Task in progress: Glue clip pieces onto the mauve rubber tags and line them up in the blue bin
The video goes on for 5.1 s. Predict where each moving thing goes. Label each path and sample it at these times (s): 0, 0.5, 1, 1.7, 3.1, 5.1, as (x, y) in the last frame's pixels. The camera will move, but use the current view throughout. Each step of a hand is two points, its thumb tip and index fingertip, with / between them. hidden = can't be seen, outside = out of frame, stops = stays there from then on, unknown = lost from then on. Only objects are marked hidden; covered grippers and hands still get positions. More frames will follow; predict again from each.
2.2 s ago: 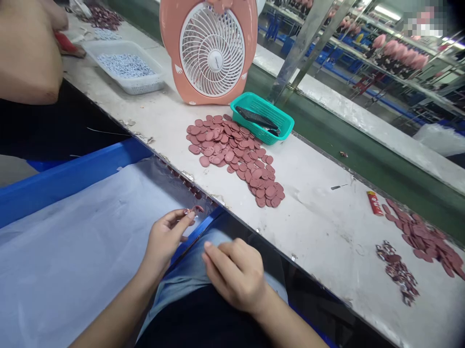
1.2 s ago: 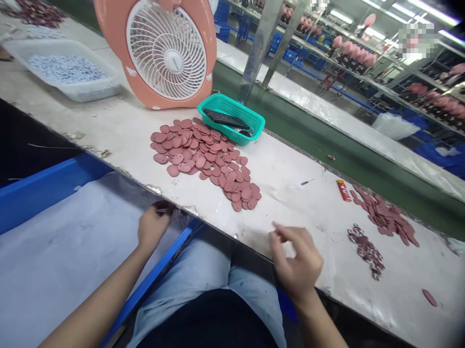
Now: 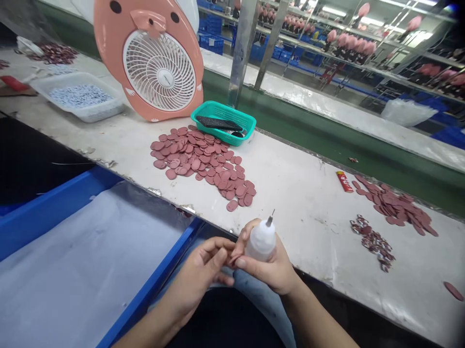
mauve oval rubber tag: (235, 258) (227, 271) (206, 248) (214, 255) (216, 253) (215, 231)
translucent needle-tip glue bottle: (261, 242) (249, 248) (284, 252) (287, 282) (292, 276) (281, 191)
small maroon and white clip piece: hidden hidden hidden (255, 128) (255, 128) (339, 130)
left hand: (231, 251)/(233, 253) (230, 290)/(231, 258) (201, 250)/(211, 235) (211, 261)/(219, 242) (216, 255)/(219, 240) (213, 228)/(216, 223)
right hand: (235, 265)/(244, 243) (227, 267)/(235, 246) (278, 261)/(271, 235) (289, 294)/(273, 258) (289, 280)/(281, 251) (334, 131)/(330, 131)

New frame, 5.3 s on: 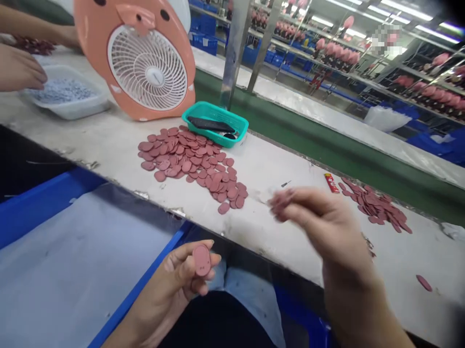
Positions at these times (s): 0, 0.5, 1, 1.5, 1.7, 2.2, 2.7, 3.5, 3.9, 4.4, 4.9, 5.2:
mauve oval rubber tag: (201, 260) (201, 286) (201, 283) (200, 278) (200, 279) (200, 285) (197, 280) (196, 276) (191, 276) (186, 244) (163, 238) (171, 218)
small maroon and white clip piece: (279, 204) (210, 287) (207, 285) (206, 284) (204, 284) (198, 304) (188, 298) (191, 288) (185, 286) (178, 256) (145, 249) hidden
left hand: (199, 252)/(207, 245) (200, 285)/(211, 281) (196, 278)/(209, 277) (198, 273)/(210, 271) (198, 273)/(209, 271) (199, 289)/(209, 275) (195, 283)/(209, 276) (196, 275)/(208, 267) (189, 279)/(201, 267) (173, 258)/(182, 251) (155, 244)/(157, 248) (174, 222)/(172, 222)
right hand: (285, 202)/(282, 195) (213, 300)/(206, 290) (211, 295)/(206, 281) (212, 288)/(206, 282) (209, 289)/(202, 285) (214, 307)/(201, 301) (209, 304)/(196, 293) (205, 292)/(193, 286) (198, 290)/(188, 283) (196, 259)/(188, 252) (167, 269)/(158, 259) (204, 264)/(193, 257)

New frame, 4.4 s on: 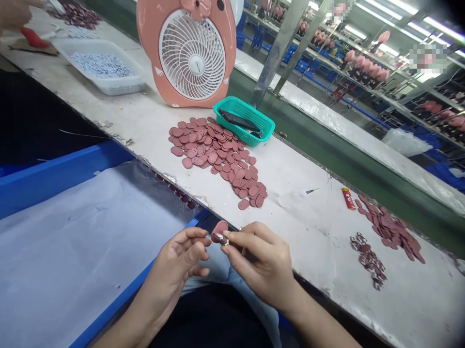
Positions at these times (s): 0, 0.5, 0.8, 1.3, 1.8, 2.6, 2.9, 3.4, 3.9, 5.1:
mauve oval rubber tag: (220, 230) (185, 222) (186, 205) hidden hidden hidden hidden hidden hidden hidden
mauve oval rubber tag: (243, 204) (243, 204) (243, 204) (243, 204) (245, 202) (249, 248) (237, 250) (225, 241) stops
translucent needle-tip glue bottle: (296, 198) (296, 198) (296, 198) (296, 198) (296, 198) (279, 236) (270, 233) (325, 262) (303, 283) (296, 273)
small maroon and white clip piece: (221, 239) (173, 229) hidden hidden hidden hidden hidden hidden hidden hidden
left hand: (208, 241)/(210, 237) (180, 225)/(178, 230) (189, 208)/(186, 208) (196, 209)/(193, 209) (235, 230)/(236, 209) (252, 248)/(252, 245) (243, 248)/(243, 242) (226, 236)/(227, 230) (229, 243)/(229, 231) (225, 241)/(227, 230)
right hand: (228, 246)/(222, 237) (192, 251)/(187, 239) (224, 253)/(216, 244) (235, 248)/(228, 239) (289, 210)/(312, 198) (250, 249)/(257, 232) (261, 245)/(270, 222) (325, 280)/(301, 236) (304, 299)/(288, 261) (290, 280)/(283, 254)

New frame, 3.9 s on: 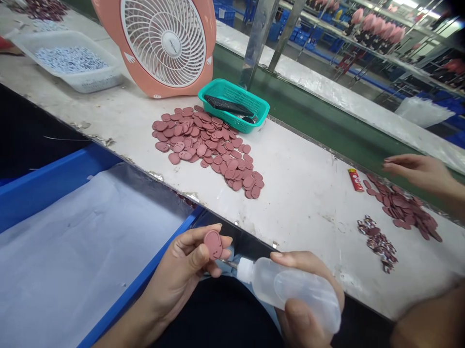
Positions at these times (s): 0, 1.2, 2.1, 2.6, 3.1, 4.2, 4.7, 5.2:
mauve oval rubber tag: (213, 245) (210, 242) (212, 243) (208, 241) (211, 250) (234, 244) (232, 231) (231, 219)
translucent needle-tip glue bottle: (292, 289) (284, 277) (283, 268) (302, 241) (284, 193) stops
small maroon and white clip piece: hidden (275, 115) (275, 115) (275, 115) (275, 115) (275, 115) (367, 135) (397, 121)
left hand: (211, 245)/(216, 230) (208, 243)/(214, 229) (211, 243)/(214, 229) (205, 238)/(213, 227) (207, 247)/(216, 235) (226, 237)/(232, 231) unknown
right hand: (293, 307)/(278, 261) (278, 284)/(272, 253) (280, 271)/(273, 246) (338, 236)/(287, 228) (274, 195)/(280, 188) (359, 179)/(347, 181) (359, 131)/(364, 129) (375, 127)/(369, 128)

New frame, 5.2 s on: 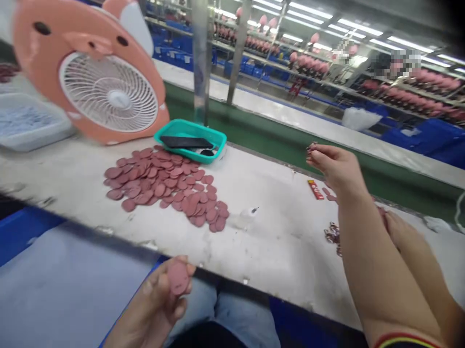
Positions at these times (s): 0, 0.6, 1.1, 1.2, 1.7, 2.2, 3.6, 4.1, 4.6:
mauve oval rubber tag: (178, 276) outside outside (161, 346) (164, 338) (159, 346) outside (161, 338) (159, 336)
small maroon and white clip piece: (312, 150) outside outside outside (171, 346) outside outside outside outside
left hand: (169, 274)/(177, 261) outside/(168, 325) outside/(173, 321) (150, 343)/(175, 321) (152, 336)/(179, 315) outside/(172, 327) outside/(162, 335) (153, 335)/(175, 321) (155, 334)/(176, 320)
right hand: (307, 150)/(305, 150) outside outside outside outside outside outside outside outside

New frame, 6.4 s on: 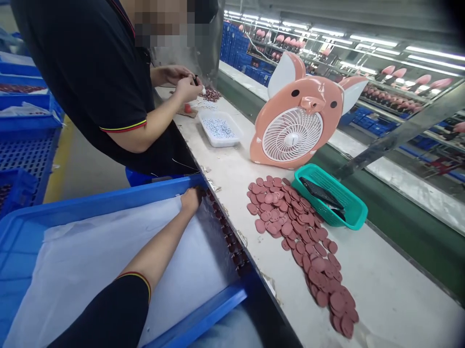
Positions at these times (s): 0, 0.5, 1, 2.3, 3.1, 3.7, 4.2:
left hand: (206, 193)/(202, 189) (206, 194)/(202, 190) (200, 188)/(196, 180) outside outside outside outside

